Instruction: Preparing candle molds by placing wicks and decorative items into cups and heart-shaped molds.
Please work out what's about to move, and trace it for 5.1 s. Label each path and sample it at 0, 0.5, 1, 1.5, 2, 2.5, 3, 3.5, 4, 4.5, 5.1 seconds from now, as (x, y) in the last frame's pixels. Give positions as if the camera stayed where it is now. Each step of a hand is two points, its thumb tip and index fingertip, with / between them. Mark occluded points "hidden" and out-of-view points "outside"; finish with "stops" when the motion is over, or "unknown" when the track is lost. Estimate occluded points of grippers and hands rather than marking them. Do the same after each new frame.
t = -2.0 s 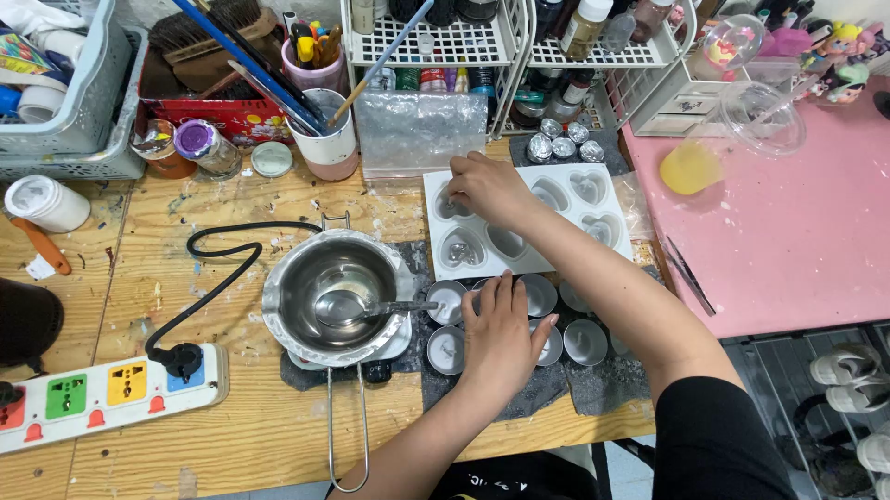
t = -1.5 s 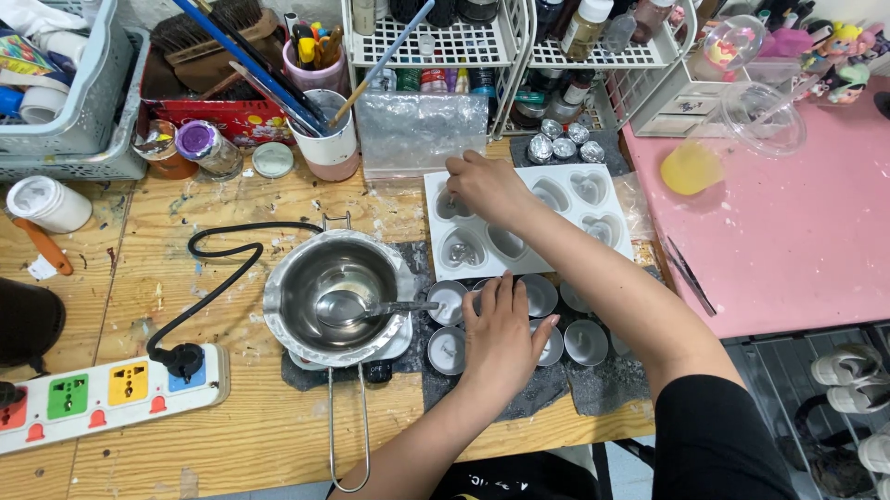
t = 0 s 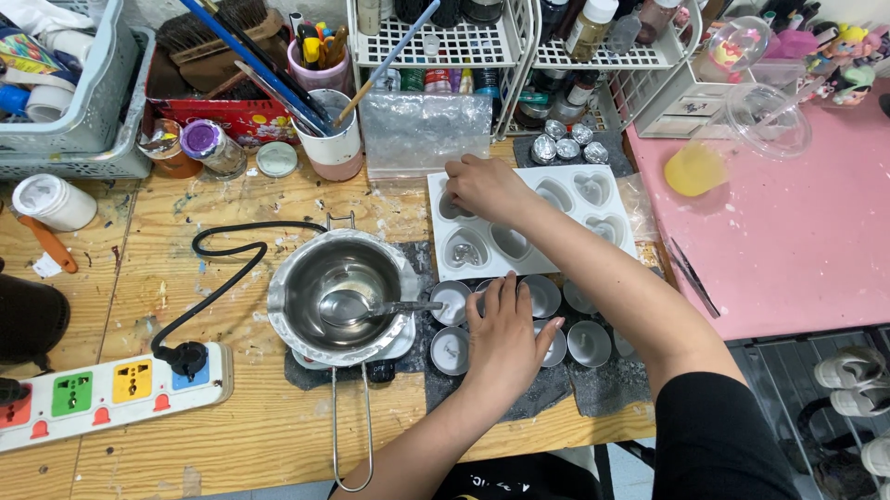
metal tweezers: (694, 278) (694, 278) (694, 278) (694, 278) (694, 278) (694, 278) (694, 278) (707, 259) (633, 217) (585, 188) (582, 176)
right hand: (458, 199)/(462, 193) (462, 197)/(461, 194) (460, 197)/(463, 192) (459, 196)/(461, 192) (461, 197)/(461, 194) (513, 215)/(503, 205) (712, 238)/(717, 221) (700, 276)/(708, 273) (644, 214)/(641, 208) (587, 185)/(588, 182) (587, 164)/(583, 169)

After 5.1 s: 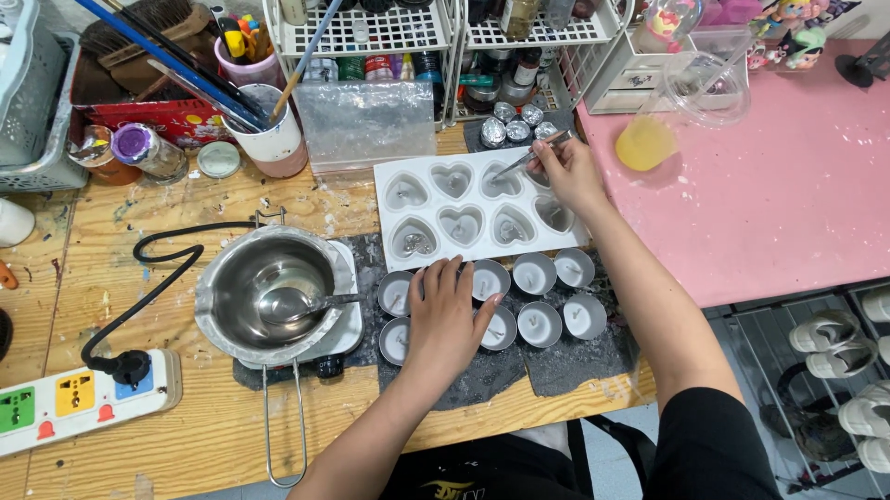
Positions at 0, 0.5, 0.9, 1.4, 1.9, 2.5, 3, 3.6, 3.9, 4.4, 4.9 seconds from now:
metal tweezers: (530, 157) (532, 148) (504, 166) (439, 223) (430, 225) (435, 226) (431, 224) (429, 223) (431, 223) (465, 295) (420, 314)
left hand: (496, 299)/(466, 266) (497, 300)/(466, 266) (498, 300)/(466, 268) (501, 302)/(464, 269) (502, 303)/(463, 269) (502, 302)/(463, 266) (503, 305)/(463, 269) (502, 305)/(462, 269) (503, 305)/(464, 270) (527, 369)/(506, 332) (458, 386)/(438, 342)
right hand: (537, 145)/(535, 150) (541, 135)/(542, 142) (508, 167)/(511, 163) (447, 220)/(453, 208) (436, 229)/(441, 219) (445, 230)/(449, 221) (438, 229)/(442, 220) (435, 227)/(439, 219) (435, 228)/(439, 219) (467, 294)/(470, 278) (424, 328)/(429, 314)

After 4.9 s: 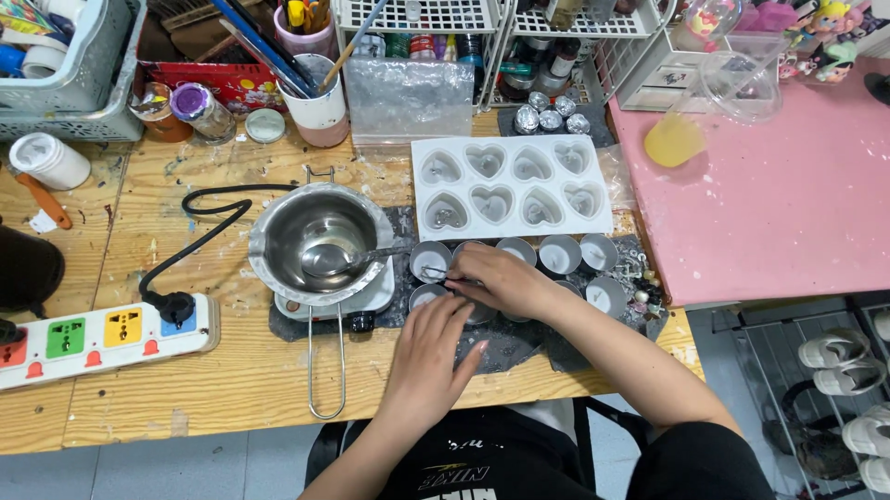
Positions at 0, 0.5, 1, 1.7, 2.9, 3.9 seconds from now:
metal tweezers: (451, 276) (459, 260) (468, 249) (543, 276) (456, 276) (512, 251)
left hand: (483, 347)/(466, 305) (481, 339)/(446, 291) (480, 343)/(446, 295) (463, 372)/(429, 323) (469, 357)/(436, 309) (470, 356)/(438, 309)
right hand: (452, 292)/(458, 279) (458, 270)/(463, 262) (469, 255)/(475, 247) (551, 283)/(557, 276) (455, 285)/(463, 275) (510, 257)/(516, 250)

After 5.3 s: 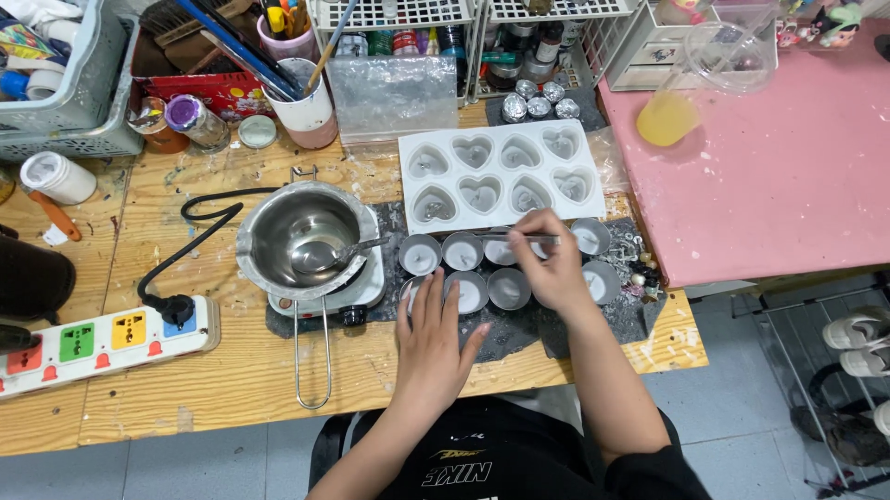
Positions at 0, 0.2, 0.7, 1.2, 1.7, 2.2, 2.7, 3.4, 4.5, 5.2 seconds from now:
metal tweezers: (517, 237) (517, 248) (498, 252) (498, 243) (562, 262) (536, 254) (548, 250) stops
left hand: (486, 327)/(451, 285) (496, 317)/(460, 274) (498, 309)/(463, 266) (499, 305)/(462, 265) (455, 315)/(451, 290) (461, 321)/(454, 291) (476, 318)/(468, 287) (503, 304)/(490, 267) (506, 316)/(511, 301) (515, 294)/(515, 287)
right hand: (509, 238)/(516, 237) (516, 245)/(525, 243) (496, 257)/(503, 249) (497, 249)/(505, 242) (565, 268)/(572, 256) (538, 265)/(546, 254) (552, 256)/(560, 246) (544, 254)/(552, 246) stops

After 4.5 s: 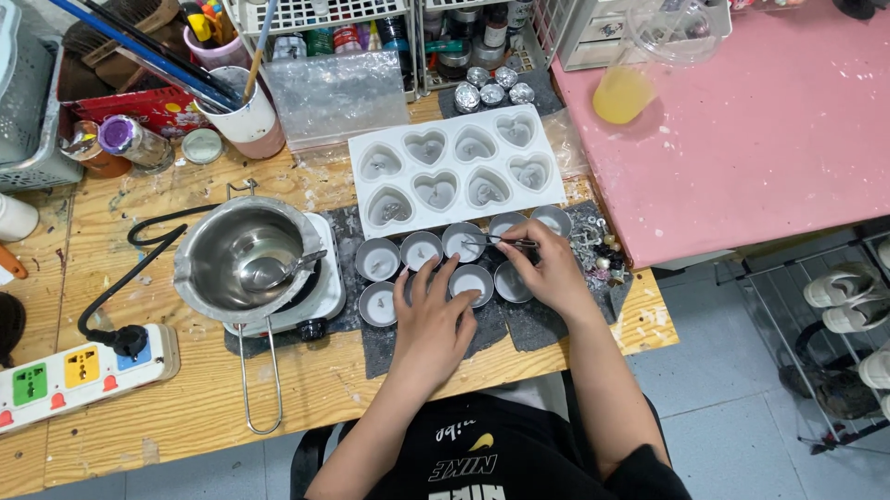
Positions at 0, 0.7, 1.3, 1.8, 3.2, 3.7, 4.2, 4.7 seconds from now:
metal tweezers: (498, 242) (503, 241) (502, 240) (560, 217) (570, 212) (576, 210) (612, 215) (585, 214)
left hand: (469, 315)/(474, 299) (478, 291)/(477, 283) (463, 290)/(459, 283) (471, 274)/(464, 242) (515, 267)/(511, 241) (525, 257)/(507, 235) (539, 248)/(524, 215) (543, 249)/(537, 217)
right hand: (502, 247)/(510, 237) (501, 247)/(509, 235) (504, 245)/(512, 236) (561, 224)/(569, 220) (567, 219)/(573, 211) (580, 214)/(586, 209) (610, 204)/(621, 205) (586, 207)/(602, 206)

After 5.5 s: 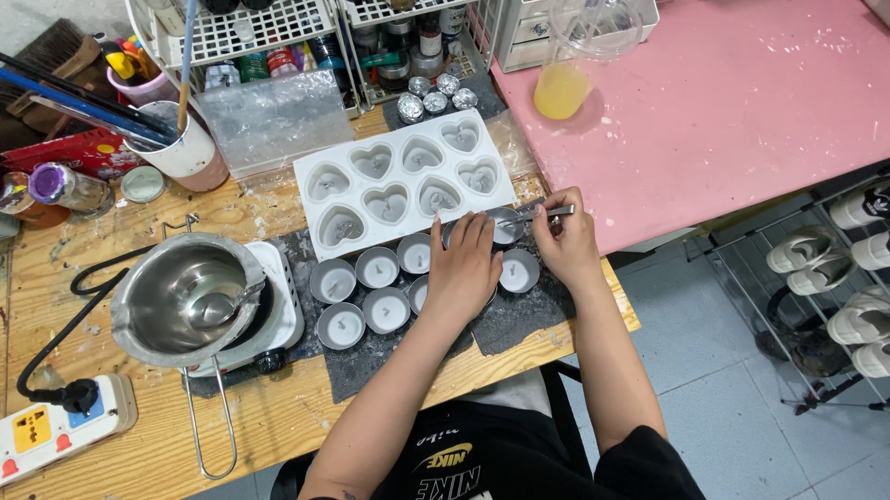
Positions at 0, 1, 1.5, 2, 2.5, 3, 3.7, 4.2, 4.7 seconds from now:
metal tweezers: (537, 215) (534, 215) (534, 213) (563, 207) (544, 220) (544, 219) (562, 210) (549, 216) (549, 215)
left hand: (498, 256)/(487, 221) (500, 257)/(490, 225) (517, 256)/(507, 223) (515, 256)/(495, 220) stops
right hand: (536, 209)/(549, 206) (535, 205)/(548, 203) (536, 204)/(548, 201) (563, 198)/(576, 192) (537, 217)/(550, 207) (535, 216)/(547, 207) (551, 207)/(564, 201) (538, 212)/(551, 204) (539, 213)/(552, 204)

